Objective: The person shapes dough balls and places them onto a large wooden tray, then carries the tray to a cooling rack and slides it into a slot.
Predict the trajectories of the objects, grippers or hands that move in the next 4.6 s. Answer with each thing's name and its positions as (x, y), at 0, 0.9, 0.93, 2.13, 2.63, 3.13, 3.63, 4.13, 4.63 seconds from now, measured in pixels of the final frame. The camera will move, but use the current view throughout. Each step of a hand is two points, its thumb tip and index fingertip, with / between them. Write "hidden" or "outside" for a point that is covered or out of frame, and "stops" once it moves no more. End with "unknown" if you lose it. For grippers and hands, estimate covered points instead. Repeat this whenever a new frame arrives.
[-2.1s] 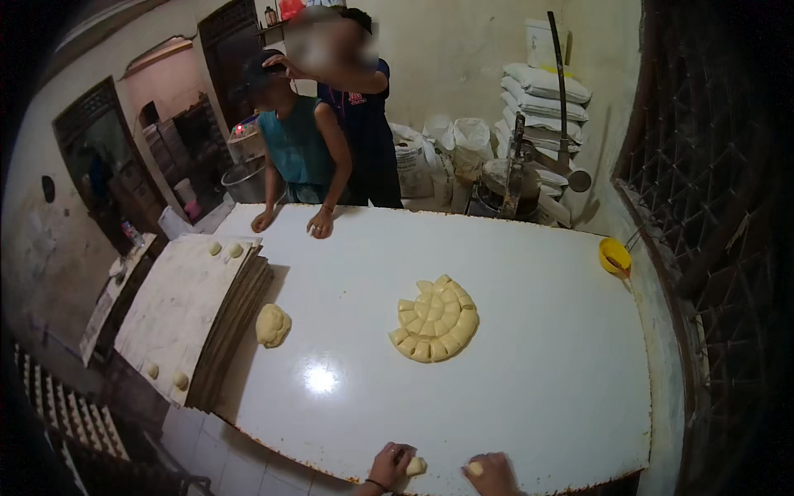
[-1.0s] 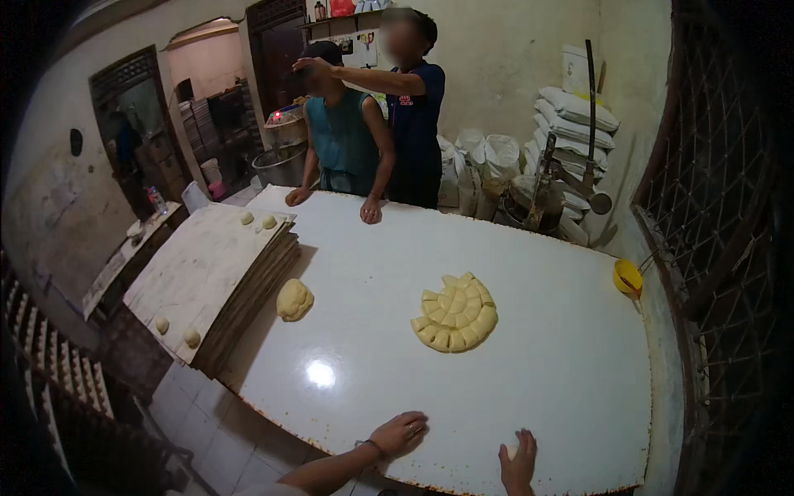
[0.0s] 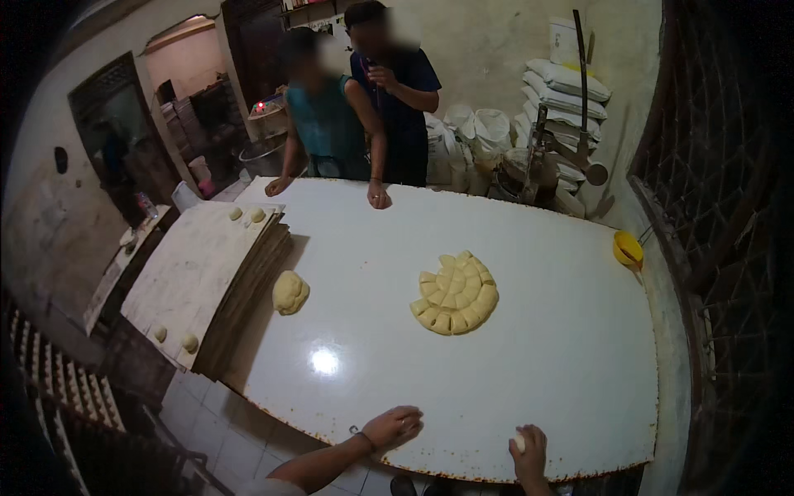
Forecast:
dough ball: hidden hidden hidden hidden (388, 421) (149, 331) (130, 307) stops
dough ball: (519, 441) (496, 447) (508, 456) hidden (522, 448) (434, 407) (166, 307) (150, 321) (150, 321)
left hand: (423, 421)/(424, 413) (415, 429)/(417, 421) (404, 435)/(407, 428) (418, 395)/(417, 389) (399, 422)/(398, 416) (158, 332)/(151, 326) (132, 318)/(126, 314) (156, 334)/(151, 318) (159, 337)/(157, 321)
right hand: (508, 441)/(513, 429) (497, 446)/(504, 434) (496, 452)/(502, 440) (503, 427)/(511, 416) (511, 450)/(516, 443) (418, 405)/(428, 392) (161, 318)/(163, 304) (172, 338)/(174, 322) (172, 343)/(174, 325)

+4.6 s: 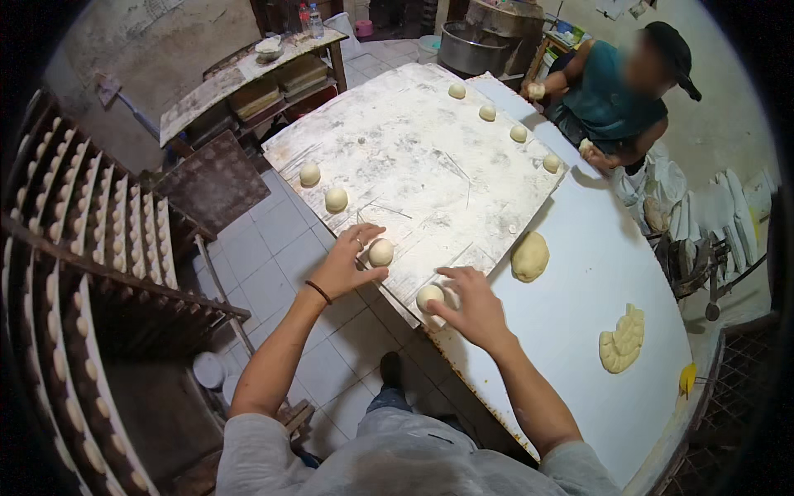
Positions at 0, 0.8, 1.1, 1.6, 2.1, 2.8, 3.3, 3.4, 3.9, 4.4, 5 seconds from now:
dough ball: (309, 175) (308, 177) (322, 184) (315, 189) stops
dough ball: hidden hidden hidden hidden (574, 379) (563, 445) hidden hidden hidden (549, 427) (547, 437)
dough ball: hidden hidden hidden hidden hidden (566, 449) (559, 461) (578, 454) (574, 460) (571, 466) (563, 471)
left hand: (381, 268)/(382, 237) (327, 198)/(311, 175) (326, 193)/(317, 167) (305, 359)/(303, 357) (529, 425)/(525, 414) (557, 452)/(562, 443) (535, 445)/(542, 438) (547, 427)/(554, 420) (556, 442)/(562, 436) (550, 434)/(559, 428) (544, 444)/(550, 438)
right hand: (431, 306)/(438, 275) (523, 361)/(527, 354) (536, 383)/(537, 379) (582, 391)/(591, 385) (569, 387)/(577, 377) (573, 448)/(572, 453) (564, 465)/(571, 456) (580, 457)/(588, 450) (564, 455)/(572, 447) (576, 465)/(584, 460) (569, 471)/(575, 465)

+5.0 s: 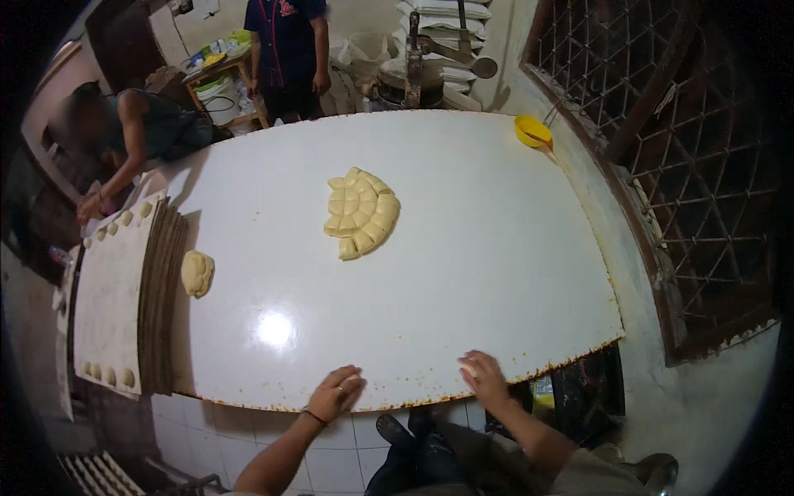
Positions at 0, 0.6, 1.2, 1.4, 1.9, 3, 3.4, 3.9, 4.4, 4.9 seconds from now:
dough ball: (349, 381) hidden hidden hidden hidden (71, 367) stops
dough ball: (469, 370) (466, 362) (464, 355) (463, 353) hidden (140, 322) (70, 371) stops
dough ball: hidden hidden hidden hidden hidden hidden hidden hidden (350, 277) (349, 356)
dough ball: hidden hidden hidden hidden hidden hidden hidden hidden (366, 269) (473, 350)
left hand: (355, 389)/(357, 377) (364, 371)/(363, 361) (357, 344)/(355, 336) (338, 373)/(338, 367) (356, 356)/(355, 348) (74, 365)/(67, 367) (232, 488)/(241, 491) (198, 441)/(212, 434) (305, 423)/(311, 418) (362, 344)/(356, 328)
right hand: (460, 371)/(458, 359) (439, 367)/(439, 354) (436, 339)/(441, 325) (454, 358)/(454, 345) (443, 354)/(444, 341) (135, 336)/(135, 323) (73, 375)/(69, 364) (312, 310)/(321, 303) (354, 280)/(366, 271) (457, 344)/(470, 330)

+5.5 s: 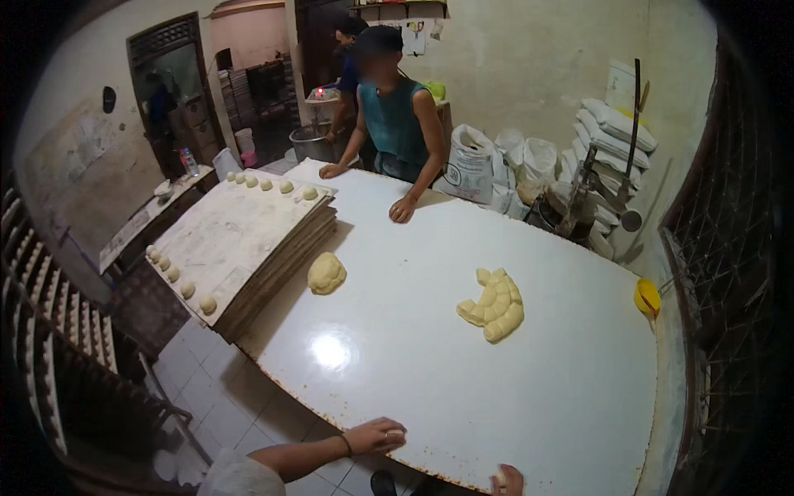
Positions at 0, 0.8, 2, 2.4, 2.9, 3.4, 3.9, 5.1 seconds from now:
dough ball: (393, 434) hidden hidden (285, 307) (232, 261) (226, 266) stops
dough ball: (501, 477) hidden hidden (464, 428) (254, 271) (248, 273) stops
left hand: (411, 440)/(417, 434) (430, 416)/(430, 411) (434, 423)/(437, 419) (287, 308)/(287, 298) (230, 263)/(227, 245) (252, 443)/(252, 447) (411, 438)/(418, 434) (452, 423)/(456, 414)
right hand: (494, 475)/(502, 464) (515, 452)/(524, 441) (500, 457)/(509, 445) (453, 428)/(460, 426) (249, 279)/(255, 261) (518, 379)/(527, 379) (476, 381)/(479, 384) (530, 449)/(538, 438)

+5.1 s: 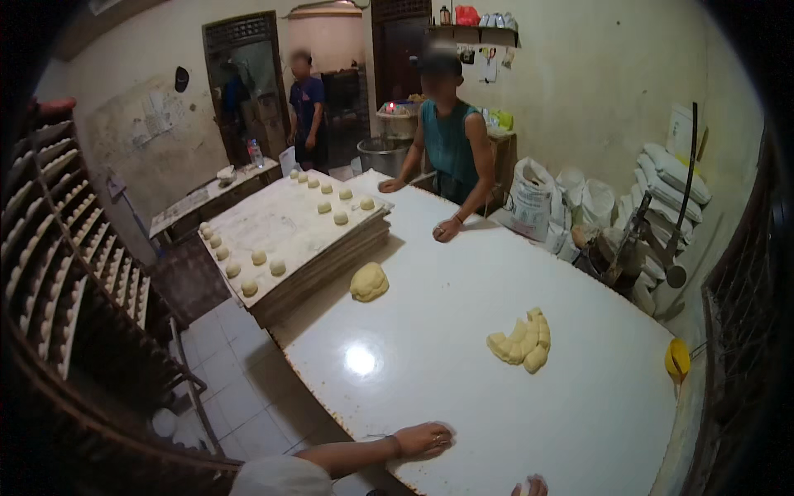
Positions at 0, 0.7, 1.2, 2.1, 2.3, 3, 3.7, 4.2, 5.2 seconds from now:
dough ball: hidden hidden hidden hidden hidden (330, 297) (242, 243) stops
left hand: (441, 448)/(447, 440) (432, 446)/(440, 438) (447, 452)/(453, 446) (433, 421)/(436, 418) (418, 433)/(420, 431) (239, 237)/(235, 227) (241, 443)/(251, 455) (305, 449)/(311, 449) (392, 449)/(400, 444)
right hand: (513, 488)/(523, 478) (509, 485)/(520, 476) (482, 476)/(492, 469) (497, 455)/(508, 449) (483, 487)/(492, 478) (309, 295)/(320, 288) (398, 358)/(405, 355) (521, 347)/(526, 356) (460, 492)/(471, 485)

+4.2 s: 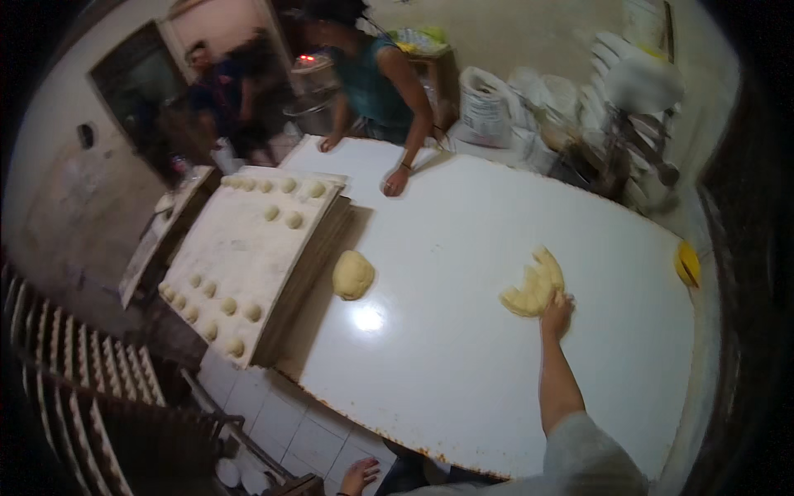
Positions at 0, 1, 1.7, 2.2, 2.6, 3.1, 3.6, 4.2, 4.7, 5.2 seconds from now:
dough ball: hidden (429, 441) hidden hidden hidden hidden hidden (381, 430) (153, 264) (145, 273)
left hand: (368, 465)/(372, 460) (449, 437)/(454, 429) (448, 438)/(455, 432) (474, 411)/(479, 400) (483, 414)/(485, 403) (457, 432)/(461, 424) (467, 411)/(469, 403) (390, 412)/(397, 406) (178, 261)/(168, 251) (105, 229)/(95, 224)
right hand: (544, 292)/(551, 297) (525, 456)/(533, 446) (536, 455)/(543, 444) (555, 428)/(562, 415) (535, 432)/(542, 419) (530, 449)/(535, 437) (530, 429)/(535, 418) (547, 429)/(550, 423) (382, 382)/(394, 373) (182, 263)/(185, 249)

